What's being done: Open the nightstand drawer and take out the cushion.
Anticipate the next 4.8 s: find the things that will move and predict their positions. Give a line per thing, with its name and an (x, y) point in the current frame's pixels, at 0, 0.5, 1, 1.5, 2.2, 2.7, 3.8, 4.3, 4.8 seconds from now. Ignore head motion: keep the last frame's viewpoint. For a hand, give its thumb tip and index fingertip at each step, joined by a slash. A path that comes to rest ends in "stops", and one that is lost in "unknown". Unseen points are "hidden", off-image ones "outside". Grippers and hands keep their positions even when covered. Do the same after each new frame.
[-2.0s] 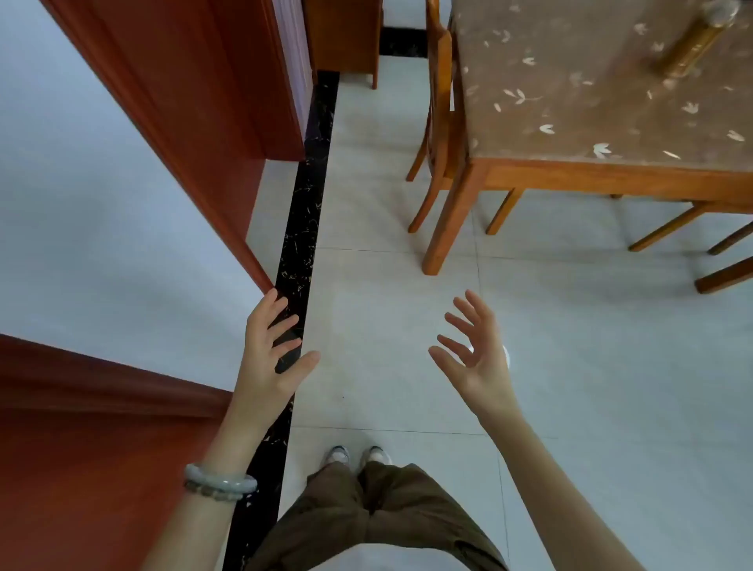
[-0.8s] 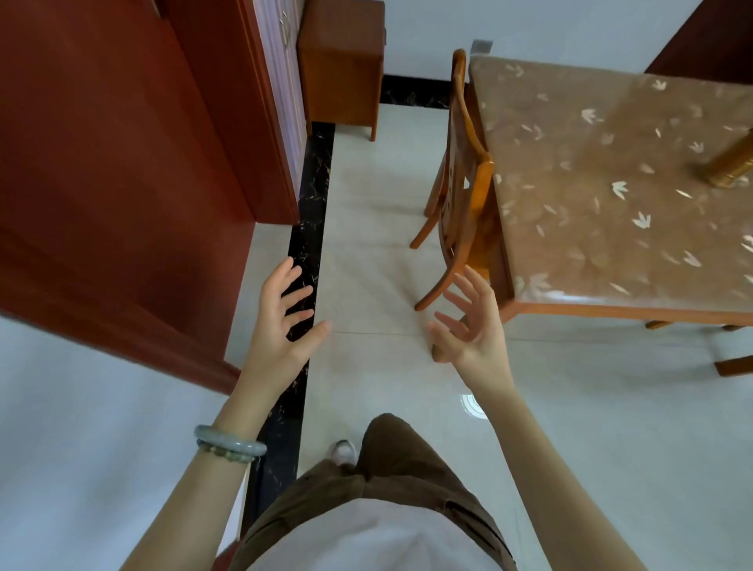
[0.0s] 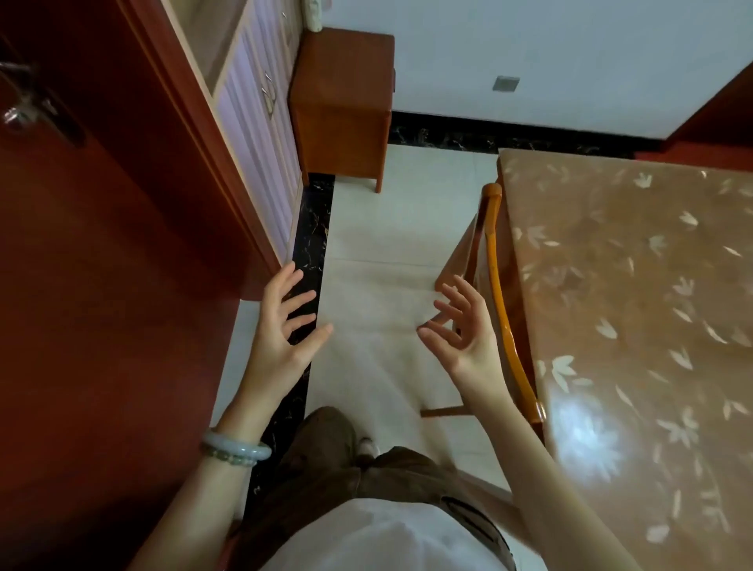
left hand: (330, 324)/(298, 262) (334, 134)/(317, 94) (383, 51)/(377, 16) outside outside outside (477, 6)/(462, 8) (428, 90)/(418, 85) (410, 120)/(401, 117)
right hand: (418, 327)/(449, 277) (393, 148)/(420, 118) (434, 74)/(463, 57) outside outside outside outside (428, 65)/(417, 54) (411, 98)/(401, 91)

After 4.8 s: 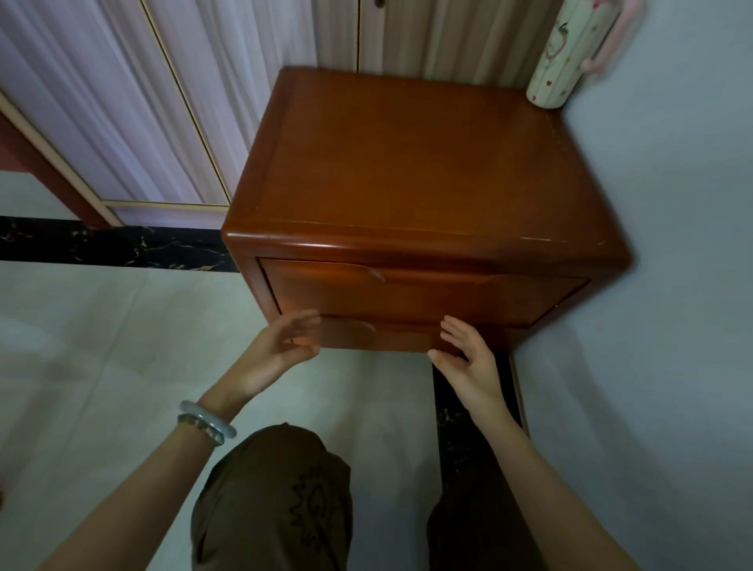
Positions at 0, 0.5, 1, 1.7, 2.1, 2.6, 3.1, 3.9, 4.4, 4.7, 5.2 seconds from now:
wooden nightstand lower drawer: (394, 337) (394, 337) (403, 340) (407, 394) (414, 416) (419, 428) stops
left hand: (319, 344)/(321, 311) (379, 348)/(377, 331) (366, 344)/(369, 328) (342, 413)/(369, 400) (346, 426)/(372, 418) (339, 345)/(344, 349) (340, 356)/(334, 363) (341, 367)/(338, 368) (329, 352)/(336, 354) (299, 359)/(304, 369) unknown
right hand: (427, 351)/(443, 316) (436, 363)/(449, 337) (438, 355)/(442, 337) (445, 431)/(443, 401) (446, 446)/(441, 426) (483, 358)/(470, 357) (473, 381)/(474, 388) (488, 380)/(483, 378) (473, 353)/(485, 355) (510, 355)/(517, 362) unknown

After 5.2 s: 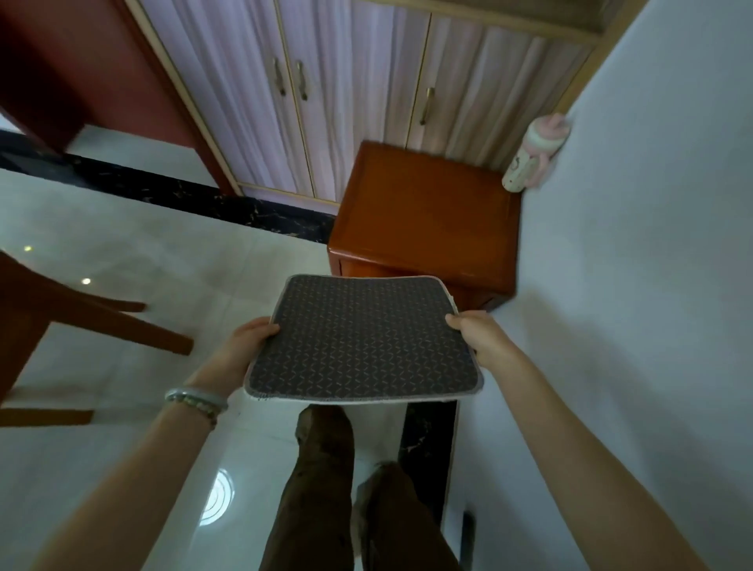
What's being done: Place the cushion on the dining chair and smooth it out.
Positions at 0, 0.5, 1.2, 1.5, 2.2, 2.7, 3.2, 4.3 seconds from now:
gray square patterned cushion: (365, 336) (181, 272) outside outside outside outside outside outside
left hand: (276, 328)/(287, 329) (53, 300)/(75, 286) outside outside outside outside outside outside
right hand: (446, 317)/(441, 326) (306, 211)/(309, 234) (102, 99)/(130, 120) (56, 2)/(83, 25) outside outside outside outside

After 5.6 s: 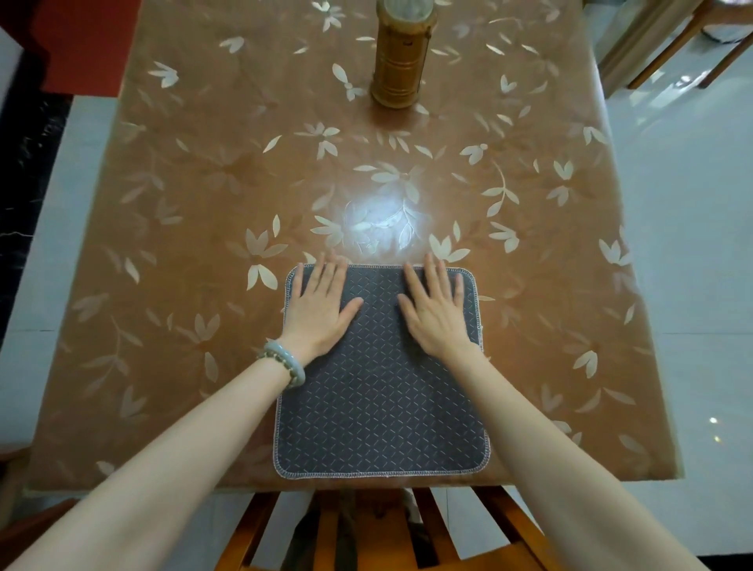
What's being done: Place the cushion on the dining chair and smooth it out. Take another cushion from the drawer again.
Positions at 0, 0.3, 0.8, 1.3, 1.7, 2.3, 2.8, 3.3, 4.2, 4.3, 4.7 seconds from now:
gray square patterned cushion: (380, 367) (381, 366) (381, 363) (381, 359) (381, 355) (378, 346) (378, 346) (378, 346) hidden hidden hidden
left hand: (358, 295)/(340, 254) (344, 294)/(315, 253) (332, 392)/(297, 344) (371, 431)/(355, 382) (371, 430)/(356, 380) outside/(213, 568) unknown
right hand: (402, 292)/(410, 260) (427, 291)/(448, 260) (431, 391)/(457, 350) (382, 423)/(408, 375) (383, 424)/(407, 375) outside/(334, 524) outside unknown

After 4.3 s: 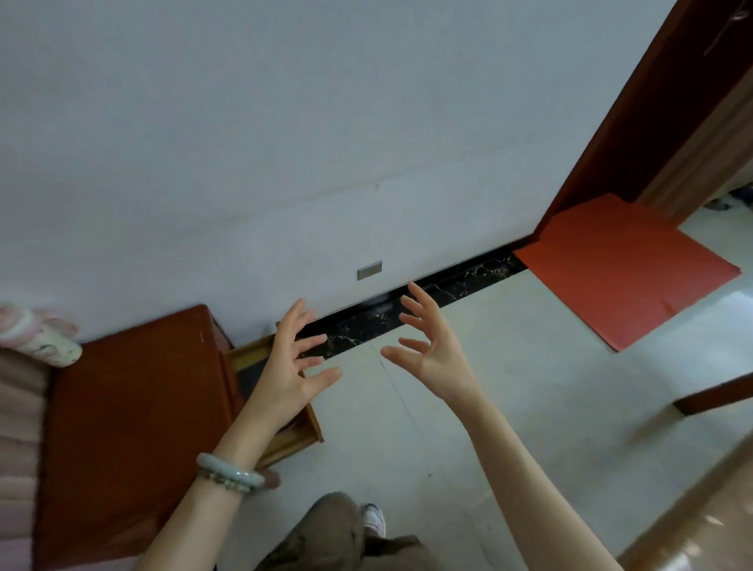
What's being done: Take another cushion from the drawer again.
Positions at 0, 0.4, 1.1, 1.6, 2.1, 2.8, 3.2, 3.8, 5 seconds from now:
gray square patterned cushion: (249, 380) (249, 380) (249, 380) (249, 380) (249, 380) (249, 380) (249, 380) (249, 380) (278, 375)
left hand: (338, 372)/(304, 304) (347, 281)/(316, 231) (286, 223)/(236, 203) (319, 237)/(274, 253) (300, 272)/(265, 292) (278, 358)/(253, 376) (281, 386)/(260, 402) (275, 412)/(260, 430) (279, 414)/(284, 422)
right hand: (380, 350)/(410, 285) (375, 263)/(389, 212) (301, 201)/(279, 166) (314, 203)/(276, 188) (284, 236)/(243, 228) (263, 321)/(241, 318) (266, 347)/(246, 345) (258, 370)/(245, 373) (254, 347)/(256, 346)

